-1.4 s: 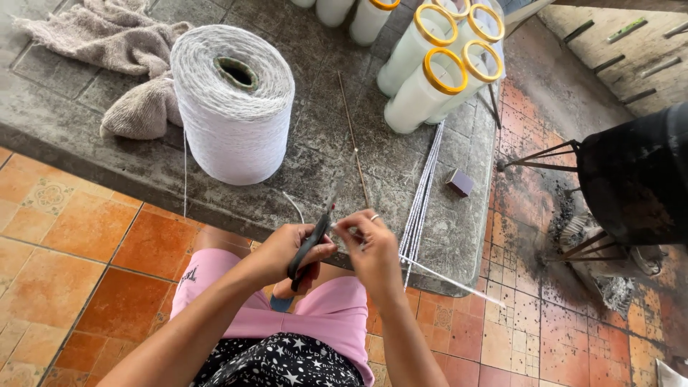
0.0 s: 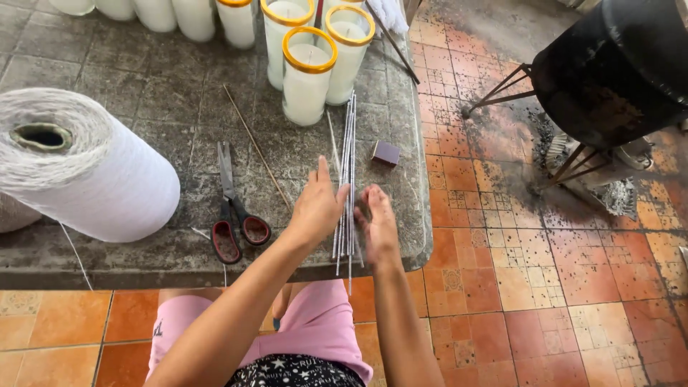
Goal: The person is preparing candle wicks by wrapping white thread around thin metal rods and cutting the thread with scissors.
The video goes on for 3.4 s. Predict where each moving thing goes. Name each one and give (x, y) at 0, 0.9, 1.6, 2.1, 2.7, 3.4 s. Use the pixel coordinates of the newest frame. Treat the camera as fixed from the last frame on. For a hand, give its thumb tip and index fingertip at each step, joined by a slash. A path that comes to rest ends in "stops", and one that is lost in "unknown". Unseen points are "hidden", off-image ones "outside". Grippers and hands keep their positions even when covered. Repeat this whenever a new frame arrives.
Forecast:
bundle of white wick rods: (347, 183) (340, 195) (349, 200) (425, 158) (374, 135) (351, 167)
left hand: (344, 185)/(320, 160) (344, 232)/(325, 195) (344, 235)/(346, 223) (362, 211)/(375, 199) (345, 224)/(345, 220) (344, 247)/(340, 221)
right hand: (373, 191)/(370, 186) (342, 219)/(340, 208) (343, 214)/(344, 210) (356, 203)/(358, 193) (346, 211)/(352, 193) (346, 216)/(357, 193)

